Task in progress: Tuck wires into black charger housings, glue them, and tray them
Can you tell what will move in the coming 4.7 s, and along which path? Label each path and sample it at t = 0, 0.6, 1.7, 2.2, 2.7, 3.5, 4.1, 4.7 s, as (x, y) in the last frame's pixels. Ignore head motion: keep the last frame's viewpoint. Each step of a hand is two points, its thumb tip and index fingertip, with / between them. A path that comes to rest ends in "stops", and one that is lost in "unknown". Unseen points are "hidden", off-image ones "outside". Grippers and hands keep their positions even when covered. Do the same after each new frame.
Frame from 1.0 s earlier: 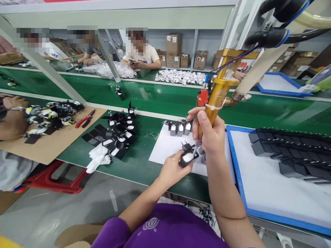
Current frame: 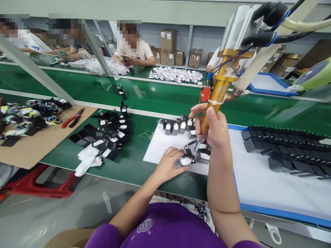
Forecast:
gold glue dispenser: (217, 95) (218, 99) (218, 99) (216, 93) (216, 96) (217, 98) (211, 97) (210, 99)
black charger housing: (185, 161) (205, 167) (205, 164) stops
black charger housing: (122, 92) (122, 92) (122, 92) (139, 83) (148, 76) (177, 154) (179, 158) (181, 158)
left hand: (189, 167)/(187, 157) (206, 173)/(206, 160) (159, 115)/(155, 107) (152, 87)/(148, 85) (160, 85)/(152, 75) (175, 165)/(178, 154) (184, 165)/(180, 156) (185, 164)/(182, 153)
right hand: (209, 108)/(194, 111) (206, 112)/(197, 112) (201, 113)/(196, 112) (197, 114)/(193, 112) (202, 108)/(198, 109) (198, 109)/(194, 111) (191, 112)/(185, 114) (191, 113)/(185, 113)

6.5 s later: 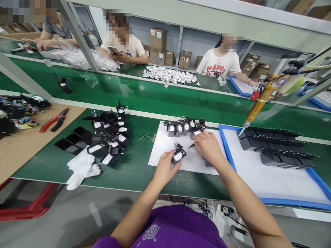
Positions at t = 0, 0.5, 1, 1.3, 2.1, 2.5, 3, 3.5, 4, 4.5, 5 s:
black charger housing: (178, 156) (178, 156) (178, 159) (177, 161) (178, 162) (178, 162) (178, 162) (178, 163) (176, 158) (178, 150) (178, 153)
black tweezers: (193, 145) (194, 136) (200, 162) (196, 167) (194, 169) (195, 167) (194, 168) (196, 168) (204, 168) (202, 165) (202, 164)
left hand: (179, 161)/(178, 151) (179, 162)/(178, 151) (175, 165)/(182, 154) (174, 166)/(183, 155) (176, 167)/(184, 160) (176, 168)/(184, 160) (176, 168)/(185, 161) (176, 168)/(184, 161) (174, 164)/(179, 155) (182, 155)/(182, 146) (179, 158)/(185, 146)
right hand: (198, 140)/(195, 139) (193, 138)/(193, 136) (196, 162)/(194, 162) (189, 168)/(186, 167) (187, 168)/(185, 170) (186, 167)/(185, 167) (186, 168)/(185, 167) (187, 167)/(185, 166) (197, 166)/(199, 166) (195, 162)/(194, 159) (195, 160)/(194, 157)

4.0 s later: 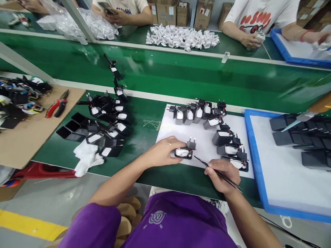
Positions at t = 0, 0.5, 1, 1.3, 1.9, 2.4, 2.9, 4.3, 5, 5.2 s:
black charger housing: (183, 152) (185, 143) (185, 148) (185, 149) (184, 148) (184, 149) (184, 149) (179, 148) stops
black tweezers: (217, 172) (215, 169) (215, 167) (215, 165) (214, 168) (213, 167) (202, 166) (199, 156) (200, 155) (203, 154)
black charger housing: (115, 71) (115, 71) (115, 71) (115, 71) (115, 71) (115, 71) (115, 71) (176, 74) (142, 99) (142, 99)
left hand: (180, 159)/(187, 149) (189, 150)/(190, 138) (186, 154)/(194, 139) (190, 155)/(191, 143) (191, 155)/(190, 146) (189, 157)/(188, 144) (182, 149)/(191, 140) (180, 83)/(167, 66) (147, 107)/(130, 77) (160, 109)/(150, 87)
right hand: (208, 168)/(210, 169) (207, 162)/(206, 160) (206, 160)/(205, 158) (206, 159)/(205, 157) (203, 161)/(202, 157) (204, 160)/(202, 156) (195, 163)/(189, 157) (194, 154)/(189, 146) (195, 154)/(191, 147) (198, 153)/(193, 146)

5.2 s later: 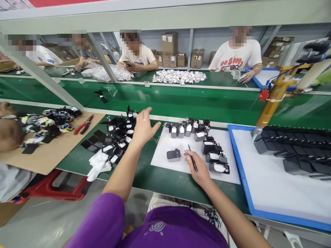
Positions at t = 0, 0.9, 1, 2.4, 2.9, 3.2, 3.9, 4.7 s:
black charger housing: (219, 167) (219, 167) (218, 167) (206, 166) (180, 158) stops
black charger housing: (174, 155) (199, 166) (223, 165) hidden hidden hidden hidden hidden
black tweezers: (193, 160) (212, 170) (240, 180) (249, 183) (201, 164) (200, 167) (197, 170) (197, 168)
left hand: (160, 125)/(153, 111) (172, 163)/(171, 148) (172, 163)/(171, 149) (202, 170)/(206, 161) (181, 167)/(185, 152) (181, 169)/(185, 157) (181, 170)/(185, 160) (181, 169)/(184, 161)
right hand: (189, 159)/(185, 153) (197, 174)/(199, 166) (223, 173)/(227, 167) (238, 174)/(233, 160) (192, 165)/(189, 164) (190, 168)/(186, 167) (188, 168)/(184, 168) (188, 165)/(184, 165)

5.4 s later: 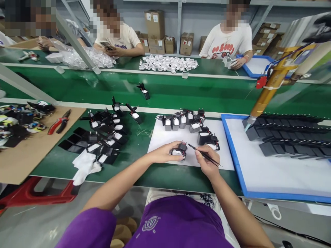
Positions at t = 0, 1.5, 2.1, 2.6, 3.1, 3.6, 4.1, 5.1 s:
black charger housing: (177, 152) (182, 156) (181, 156) (179, 155) (178, 155) (192, 153) (241, 161) hidden
black tweezers: (205, 155) (203, 156) (195, 151) (194, 151) (196, 152) (208, 165) (264, 170) (219, 115)
left hand: (183, 159)/(187, 144) (188, 162)/(186, 154) (184, 163)/(188, 152) (182, 154)/(185, 153) (181, 163)/(182, 149) (190, 160)/(193, 148) (190, 163)/(199, 163) (178, 145)/(183, 146)
right hand: (196, 152)/(195, 150) (196, 152)/(194, 150) (186, 157)/(187, 149) (185, 157)/(186, 149) (190, 152)/(189, 149) (193, 164)/(200, 154) (244, 166)/(252, 165) (210, 109)/(209, 118)

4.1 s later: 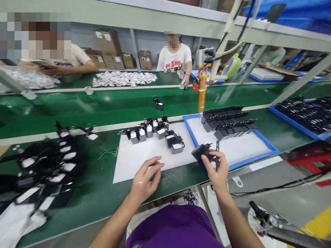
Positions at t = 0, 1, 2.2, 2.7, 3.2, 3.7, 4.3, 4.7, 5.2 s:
black tweezers: (217, 155) (176, 120) hidden (145, 127) (197, 156) (170, 161) (170, 167) stops
black charger housing: (159, 105) (159, 105) (90, 140) (88, 149) stops
black charger housing: (177, 147) (177, 147) (177, 147) (177, 147) (178, 148) (156, 163) (155, 165) stops
left hand: (160, 170)/(167, 166) (149, 157)/(154, 156) unknown
right hand: (204, 157)/(210, 154) (168, 116)/(170, 124) (89, 146)/(100, 142) (134, 133)/(135, 136) (197, 153)/(192, 155) (166, 166)/(164, 164) (163, 169)/(161, 170) stops

